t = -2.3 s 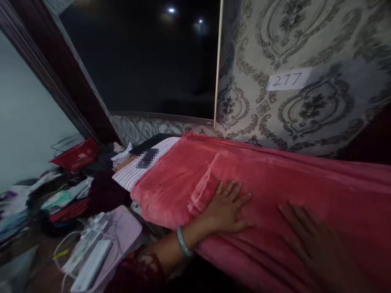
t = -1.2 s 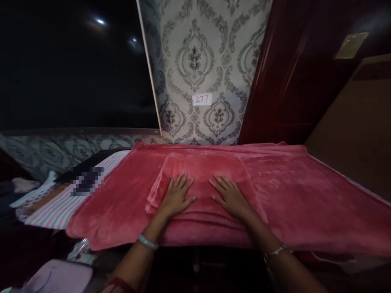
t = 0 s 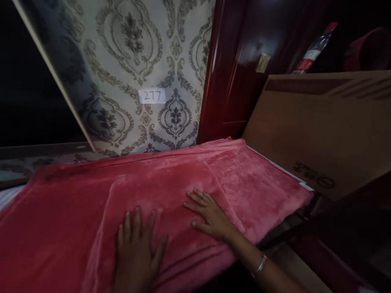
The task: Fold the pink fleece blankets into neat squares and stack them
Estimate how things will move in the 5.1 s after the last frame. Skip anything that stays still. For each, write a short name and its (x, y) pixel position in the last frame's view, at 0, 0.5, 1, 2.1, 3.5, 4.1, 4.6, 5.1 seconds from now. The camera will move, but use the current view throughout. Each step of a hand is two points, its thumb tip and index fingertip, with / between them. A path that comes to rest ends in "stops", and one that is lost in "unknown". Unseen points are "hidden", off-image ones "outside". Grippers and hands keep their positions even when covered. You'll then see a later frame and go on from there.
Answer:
small folded pink fleece blanket: (164, 212) (172, 211) (175, 212) (172, 210) (169, 213) (171, 208) (173, 216) (172, 213)
left hand: (159, 236)/(154, 213) (155, 240)/(154, 214) (157, 238)/(152, 217) (159, 181)/(151, 173) (135, 183)/(128, 181) (131, 182)/(128, 180) (181, 215)/(175, 196) (180, 223)/(174, 201)
right hand: (189, 227)/(183, 205) (192, 230)/(182, 206) (192, 225)/(182, 208) (178, 178)/(178, 170) (181, 176)/(181, 170) (195, 172)/(196, 168) (186, 213)/(182, 196) (189, 214)/(185, 197)

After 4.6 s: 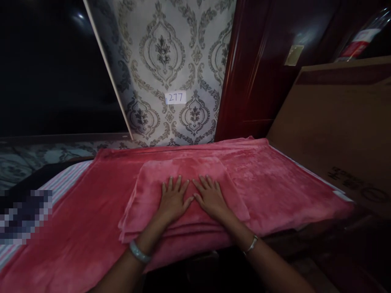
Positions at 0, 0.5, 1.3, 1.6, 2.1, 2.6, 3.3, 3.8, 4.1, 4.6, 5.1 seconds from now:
left hand: (190, 194)/(187, 179) (188, 200)/(185, 183) (153, 224)/(154, 203) (146, 235)/(148, 211) (191, 230)/(194, 206) (182, 227)/(192, 213) (180, 202)/(176, 185) (178, 202)/(175, 187) stops
right hand: (194, 193)/(193, 180) (196, 194)/(195, 182) (229, 214)/(224, 196) (233, 226)/(231, 203) (199, 224)/(195, 203) (202, 226)/(196, 209) (191, 198)/(189, 182) (193, 200)/(191, 186) (214, 208)/(212, 193) (215, 182)/(213, 170) (202, 172)/(203, 164)

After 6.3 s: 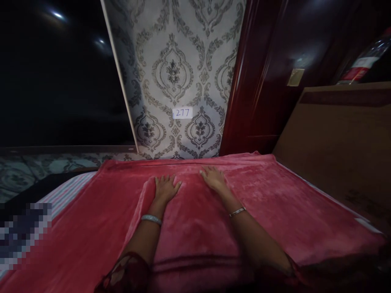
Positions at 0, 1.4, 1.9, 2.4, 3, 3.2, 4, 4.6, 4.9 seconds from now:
left hand: (180, 183)/(174, 176) (158, 179)/(155, 178) (185, 167)/(181, 158) (198, 180)/(194, 178) (179, 179)/(172, 181) (173, 179)/(168, 182) stops
right hand: (202, 173)/(203, 170) (205, 179)/(205, 177) (206, 179)/(205, 177) (206, 180)/(205, 177) (206, 180)/(205, 177) (206, 180)/(205, 177) (208, 178)/(209, 173) (188, 185)/(188, 178) (207, 182)/(207, 177)

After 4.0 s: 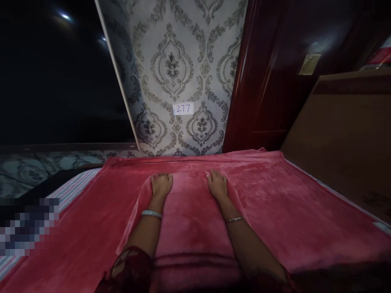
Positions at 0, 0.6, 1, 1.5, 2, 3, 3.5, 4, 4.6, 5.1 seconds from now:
left hand: (170, 175)/(169, 178) (170, 175)/(169, 178) (171, 175)/(170, 178) (171, 175)/(170, 172) (216, 188)/(215, 178) (169, 179)/(164, 175) (172, 181)/(165, 173) (207, 224)/(203, 204) (153, 222)/(152, 205) (151, 223)/(149, 206)
right hand: (209, 175)/(210, 170) (188, 182)/(189, 175) (208, 179)/(208, 174) (220, 172)/(217, 168) unknown

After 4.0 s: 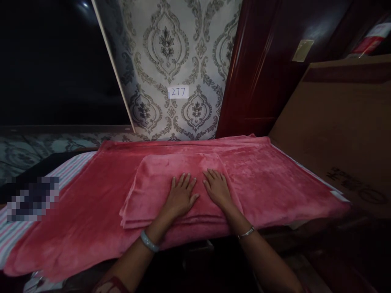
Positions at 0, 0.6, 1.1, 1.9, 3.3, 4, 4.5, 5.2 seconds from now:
left hand: (198, 195)/(196, 181) (151, 196)/(149, 183) (149, 196)/(147, 184) (180, 207)/(181, 191) (140, 216)/(146, 200) (130, 219)/(137, 201) (160, 166)/(159, 155) (166, 165)/(161, 159)
right hand: (205, 181)/(203, 173) (206, 181)/(203, 173) (206, 181)/(204, 173) (196, 203)/(193, 189) (219, 209)/(214, 194) (222, 203)/(216, 193) (200, 160)/(199, 155) (199, 164)/(199, 159)

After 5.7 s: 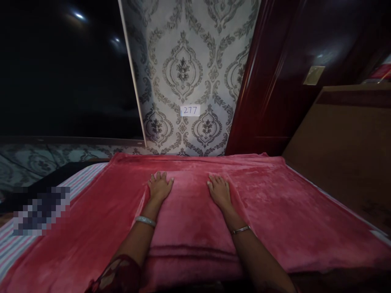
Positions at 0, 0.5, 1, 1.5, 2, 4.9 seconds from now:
left hand: (171, 179)/(165, 174) (166, 178)/(162, 174) (160, 177)/(158, 171) (175, 206)/(172, 190) (170, 208)/(167, 192) unknown
right hand: (209, 182)/(209, 176) (209, 182)/(209, 176) (209, 182)/(209, 176) (209, 204)/(208, 192) (211, 208)/(209, 195) (213, 209)/(211, 197)

